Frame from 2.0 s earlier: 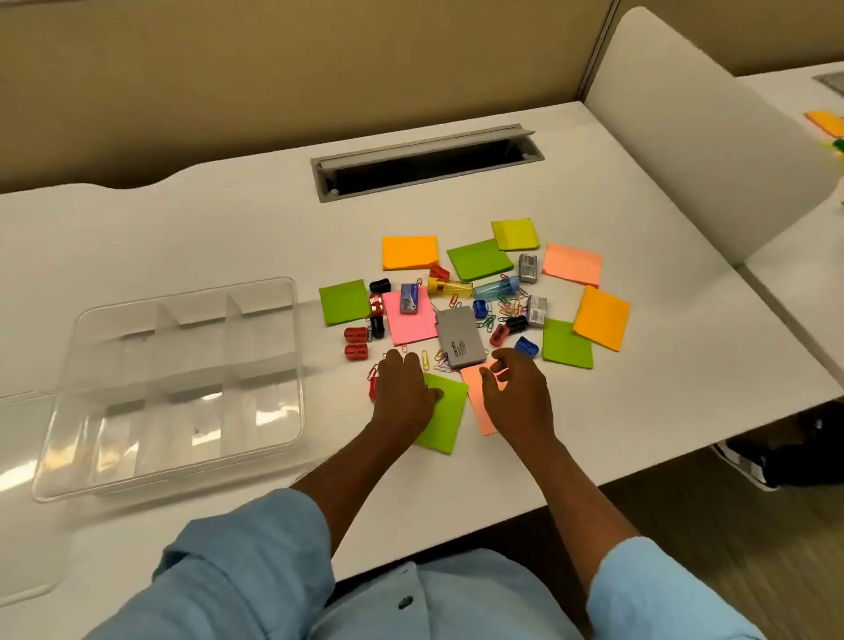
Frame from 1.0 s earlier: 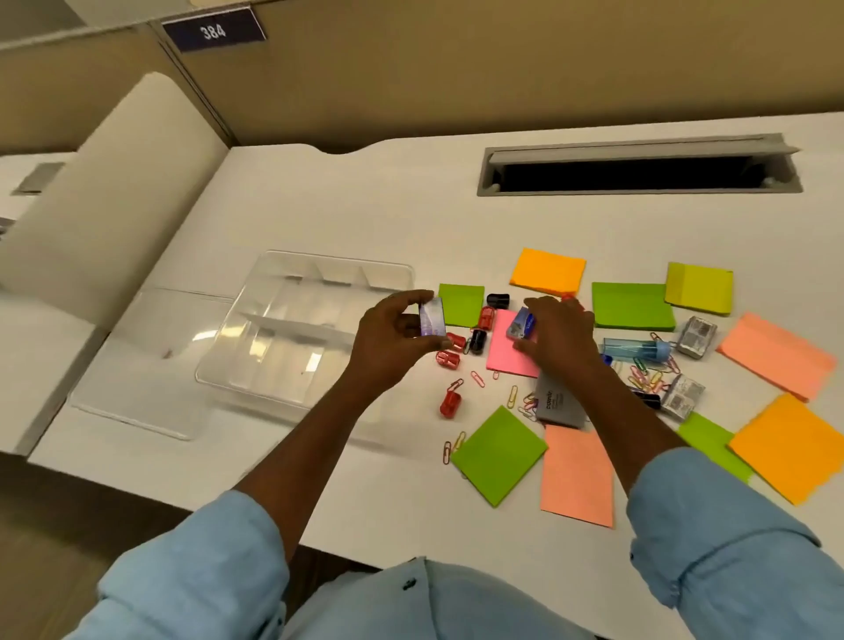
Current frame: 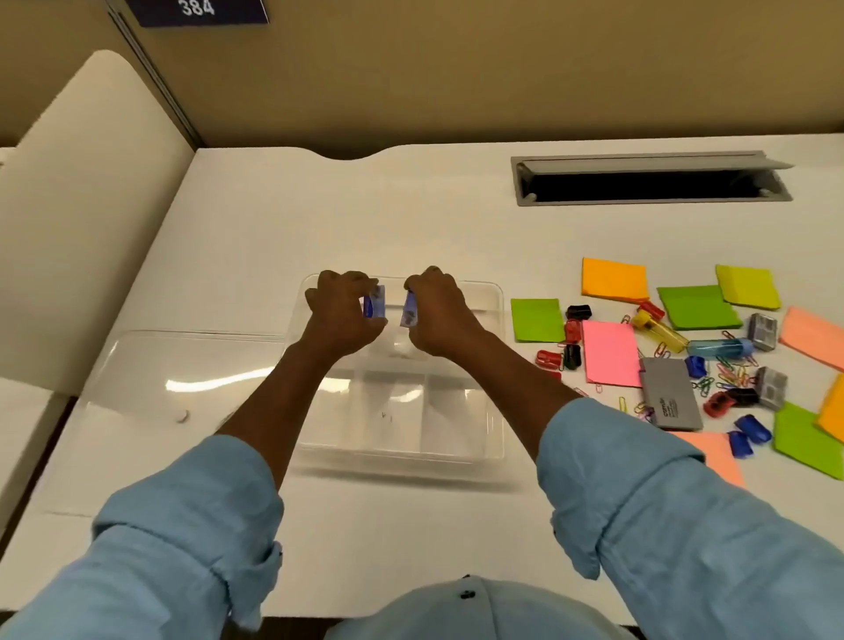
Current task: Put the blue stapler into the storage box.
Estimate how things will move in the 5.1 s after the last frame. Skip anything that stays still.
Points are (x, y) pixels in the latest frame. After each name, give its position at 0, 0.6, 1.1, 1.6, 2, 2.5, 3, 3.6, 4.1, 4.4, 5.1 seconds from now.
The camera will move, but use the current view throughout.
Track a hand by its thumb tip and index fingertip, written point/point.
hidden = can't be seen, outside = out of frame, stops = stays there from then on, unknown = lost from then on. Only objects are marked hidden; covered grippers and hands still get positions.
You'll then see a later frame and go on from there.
blue-wrapped eraser: (374, 302) (382, 324) (383, 325) (383, 325) (383, 325) (383, 325) (383, 325) (383, 325) (383, 325) (383, 325) hidden
blue-wrapped eraser: (762, 331) (762, 331) (762, 331) (762, 331) (762, 331) (770, 324) (778, 316) (658, 316) (371, 333) (365, 322) (392, 321)
blue-wrapped eraser: (770, 387) (770, 387) (770, 387) (770, 387) (770, 387) (766, 386) (806, 374) (713, 318) (496, 327) (437, 329) (406, 322)
left hand: (386, 311)/(377, 288) (388, 343)/(378, 308) (432, 309)/(426, 290) (670, 336)/(660, 306) (787, 342)/(765, 316) (767, 357)/(772, 313) (784, 333)/(764, 300) (649, 350)/(652, 295) (391, 353)/(367, 315) (378, 341)/(370, 300) (375, 324)/(391, 312)
right hand: (409, 332)/(408, 293) (406, 328)/(397, 300) (467, 314)/(463, 283) (702, 343)/(710, 309) (786, 407)/(804, 362) (760, 401)/(769, 362) (801, 385)/(818, 352) (701, 330)/(727, 311) (484, 346)/(495, 321) (433, 352)/(440, 295) (411, 333)/(412, 310)

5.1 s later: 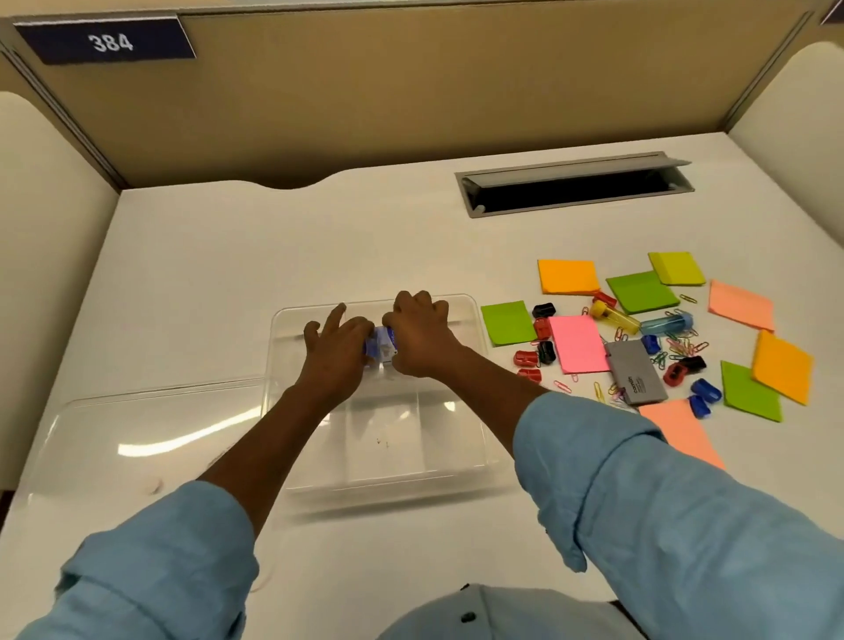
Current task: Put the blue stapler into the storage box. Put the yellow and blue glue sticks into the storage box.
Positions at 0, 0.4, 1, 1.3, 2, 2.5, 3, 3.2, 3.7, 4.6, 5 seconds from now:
yellow glue stick: (615, 318) (615, 318) (615, 318) (615, 318) (615, 318) (615, 318) (615, 318) (631, 319) (631, 311) (453, 311) (300, 331)
light blue glue stick: (666, 325) (666, 325) (666, 325) (666, 325) (666, 325) (666, 325) (666, 325) (667, 325) (655, 325) (553, 282) (397, 310)
left hand: (355, 351)/(370, 336) (357, 357)/(367, 340) (359, 362)/(366, 335) (367, 366)/(368, 333) (447, 332)/(450, 307) (643, 316)/(603, 298) (651, 323)/(606, 302) (651, 323)/(607, 298) (649, 318)/(612, 295) (482, 329)/(432, 298) (323, 368)/(292, 312)
right hand: (396, 354)/(392, 331) (393, 354)/(388, 334) (416, 352)/(410, 327) (429, 349)/(431, 319) (515, 338)/(521, 321) (651, 328)/(672, 319) (658, 331)/(693, 318) (651, 334)/(686, 317) (649, 331)/(665, 316) (543, 281)/(546, 253) (378, 348)/(392, 276)

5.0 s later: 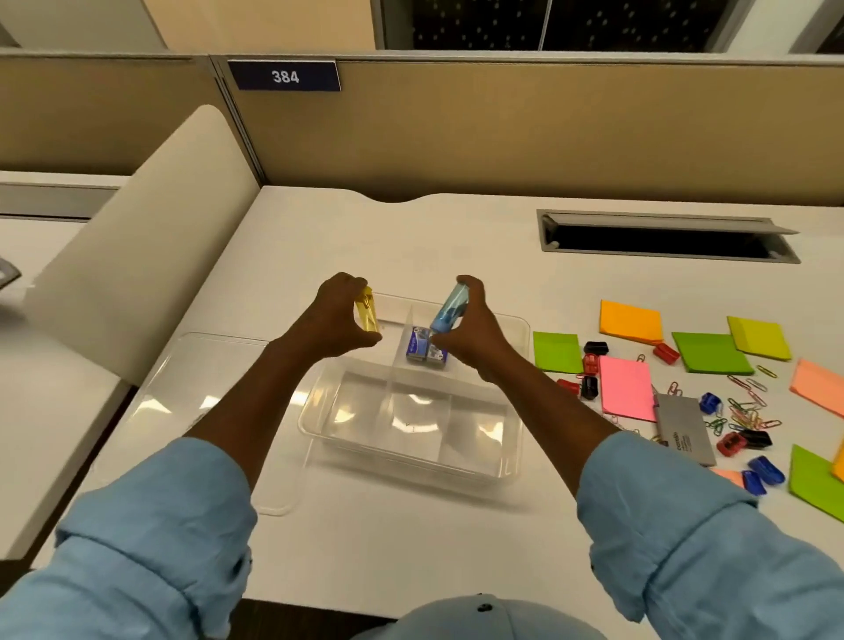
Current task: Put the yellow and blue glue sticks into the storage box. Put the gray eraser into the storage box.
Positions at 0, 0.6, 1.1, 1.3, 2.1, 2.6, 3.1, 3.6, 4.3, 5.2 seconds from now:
yellow glue stick: (367, 310) (363, 321) (366, 334) stops
light blue glue stick: (450, 309) (377, 331) (378, 355) (379, 356) (389, 344) stops
flat gray rectangular eraser: (684, 429) (684, 429) (684, 429) (684, 429) (684, 429) (684, 429) (676, 420) (657, 373) (495, 343) (480, 360)
left hand: (378, 344)/(364, 294) (364, 348)/(368, 299) (363, 355)/(373, 312) (366, 360)/(371, 312) (506, 344)/(496, 319) (673, 444)/(658, 416) (691, 462)/(670, 448) (652, 385)/(619, 367) (486, 341)/(478, 306) (484, 346)/(484, 331)
right hand: (426, 338)/(453, 280) (369, 353)/(387, 312) (376, 361)/(384, 327) (375, 363)/(382, 324) (505, 354)/(523, 333) (668, 401)/(717, 401) (670, 419)/(702, 421) (668, 356)/(681, 343) (511, 334)/(514, 319) (499, 358)/(498, 333)

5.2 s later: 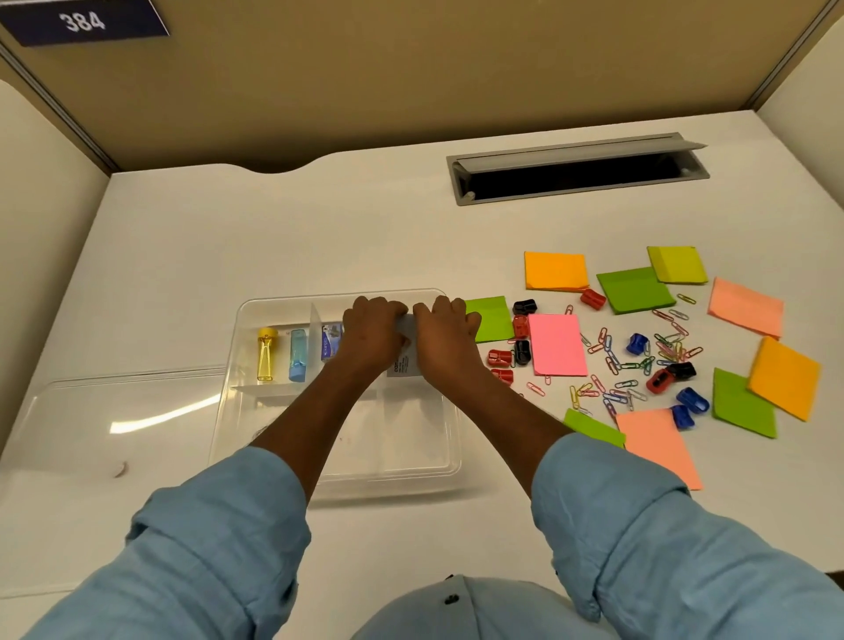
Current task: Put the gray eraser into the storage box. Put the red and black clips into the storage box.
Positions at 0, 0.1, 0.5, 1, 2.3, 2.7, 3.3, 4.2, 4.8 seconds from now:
small red sharpener: (500, 358) (500, 358) (500, 358) (500, 358) (434, 342) (266, 394) (270, 417) (263, 410) (263, 410)
small red sharpener: (502, 376) (502, 376) (502, 376) (502, 376) (508, 361) (355, 390) (327, 399) (293, 410) (293, 410)
left hand: (405, 332)/(404, 314) (406, 333)/(405, 317) (403, 348)/(400, 322) (483, 351)/(511, 346) (446, 353)/(438, 321) (284, 412)/(268, 382) (281, 425)/(272, 409) (474, 425)/(477, 398) (523, 445)/(528, 421)
right hand: (423, 342)/(418, 314) (424, 343)/(420, 320) (422, 348)/(420, 320) (529, 370)/(539, 351) (501, 368)/(497, 348) (342, 411)/(337, 368) (285, 432)/(284, 401) (511, 363)/(518, 336) (535, 375)/(523, 341)

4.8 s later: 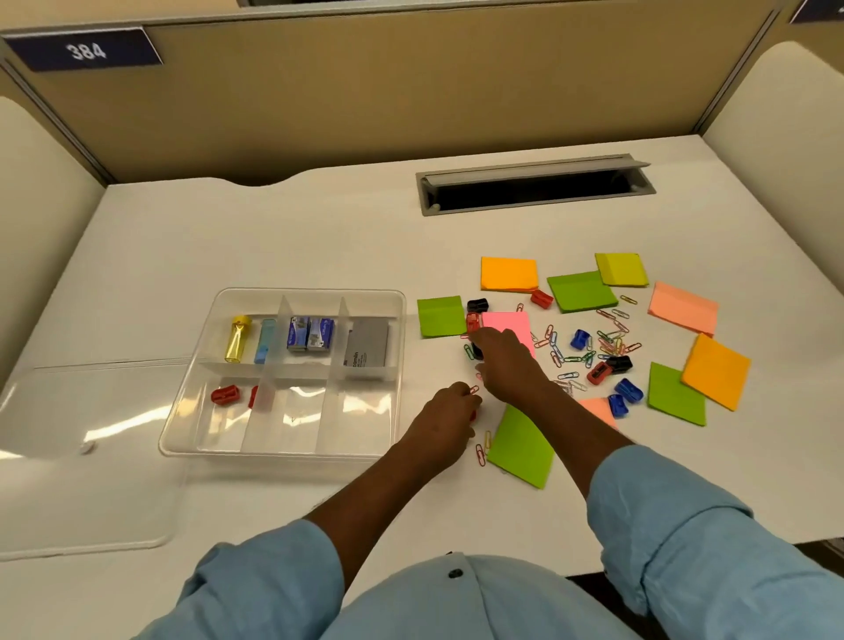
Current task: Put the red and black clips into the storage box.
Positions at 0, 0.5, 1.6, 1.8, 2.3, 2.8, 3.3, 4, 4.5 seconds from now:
small red sharpener: (466, 411) (463, 412) (221, 420) (222, 428) (219, 430) stops
small black sharpener: (476, 350) (481, 356) (238, 416) (246, 421) stops
small red sharpener: (473, 322) (473, 322) (473, 322) (473, 322) (473, 322) (473, 322) (477, 330) (468, 334) (272, 356)
small red sharpener: (541, 298) (541, 298) (541, 298) (541, 298) (541, 298) (541, 298) (537, 296) (519, 310) (349, 331)
left hand: (467, 429)/(473, 408) (460, 419)/(458, 406) (210, 426)/(212, 401) (213, 425)/(210, 392) (265, 366)/(261, 351) (442, 339)/(439, 316) (472, 332)/(476, 329) (471, 345)/(466, 321) (277, 365)/(263, 336)
right hand: (483, 366)/(473, 335) (484, 364)/(479, 341) (220, 432)/(211, 403) (224, 434)/(215, 395) (279, 368)/(284, 344) (482, 322)/(489, 300) (542, 305)/(541, 293) (521, 322)/(518, 297) (336, 340)/(348, 318)

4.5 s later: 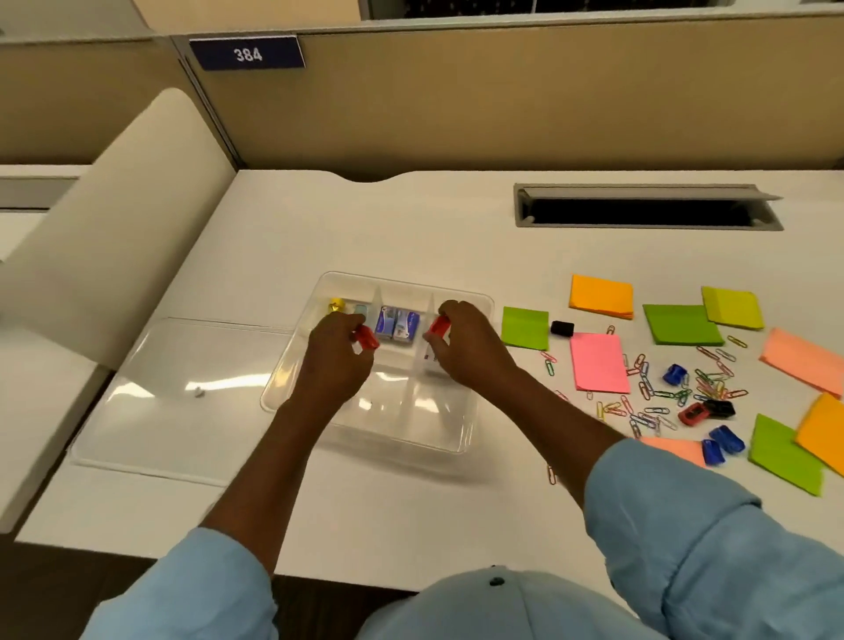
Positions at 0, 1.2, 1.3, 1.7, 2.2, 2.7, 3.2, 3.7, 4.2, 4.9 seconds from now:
small red sharpener: (367, 338) hidden hidden (319, 381) stops
small red sharpener: (439, 326) hidden hidden (325, 408) stops
small red sharpener: (694, 414) (694, 414) (694, 414) (694, 414) (694, 414) (696, 411) (669, 371) (474, 359) (300, 383) (312, 388)
small black sharpener: (720, 409) (720, 409) (720, 409) (720, 409) (720, 409) (712, 404) (712, 374) (536, 361) (330, 391) (335, 389)
left hand: (372, 347)/(363, 319) (353, 345)/(356, 339) (382, 341)/(383, 339) (535, 362)/(533, 362) (674, 422)/(667, 397) (706, 424)/(696, 411) (672, 365)/(670, 353) (476, 370)/(465, 344) (312, 393)/(306, 367) (338, 365)/(328, 345)
right hand: (427, 333)/(440, 314) (348, 381)/(362, 360) (375, 374)/(392, 357) (553, 376)/(571, 369) (729, 413)/(735, 388) (720, 414)/(712, 392) (718, 377)/(719, 359) (528, 377)/(527, 341) (324, 406)/(326, 383) (361, 374)/(366, 338)

